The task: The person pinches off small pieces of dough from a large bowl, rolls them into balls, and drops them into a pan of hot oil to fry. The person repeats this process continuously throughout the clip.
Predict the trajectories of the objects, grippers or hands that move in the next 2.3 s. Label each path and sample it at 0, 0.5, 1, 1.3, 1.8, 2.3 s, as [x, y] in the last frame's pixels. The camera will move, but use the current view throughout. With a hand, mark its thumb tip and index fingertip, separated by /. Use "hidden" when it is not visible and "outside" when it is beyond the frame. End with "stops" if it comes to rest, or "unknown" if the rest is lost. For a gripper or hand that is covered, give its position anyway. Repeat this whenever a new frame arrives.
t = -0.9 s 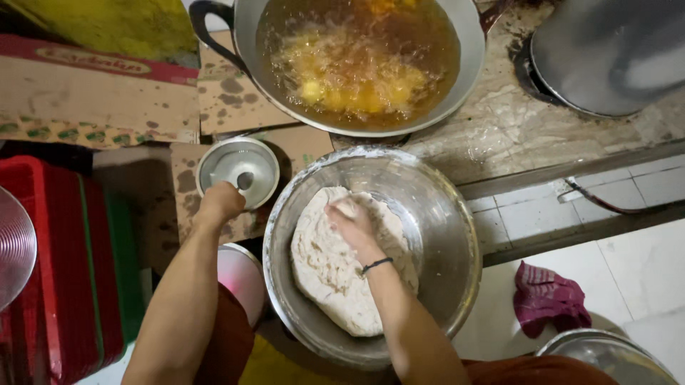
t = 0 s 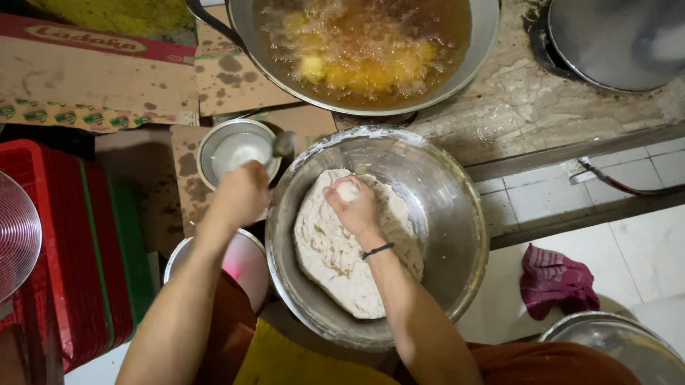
metal spoon: [280, 149] [335, 183] [353, 171] [406, 72] [335, 73] [246, 164]
small dough ball: [348, 190] [348, 184] [368, 166] [418, 66] hidden hidden
left hand: [266, 184]/[266, 179] [319, 211]/[316, 208] [322, 176]/[328, 190] [391, 88]/[384, 91] [307, 115]/[303, 110] [234, 184]/[232, 189]
right hand: [323, 191]/[332, 187] [340, 184]/[338, 189] [334, 189]/[343, 189] [336, 191]/[339, 195] [341, 205]/[352, 189] [310, 240]/[317, 234]

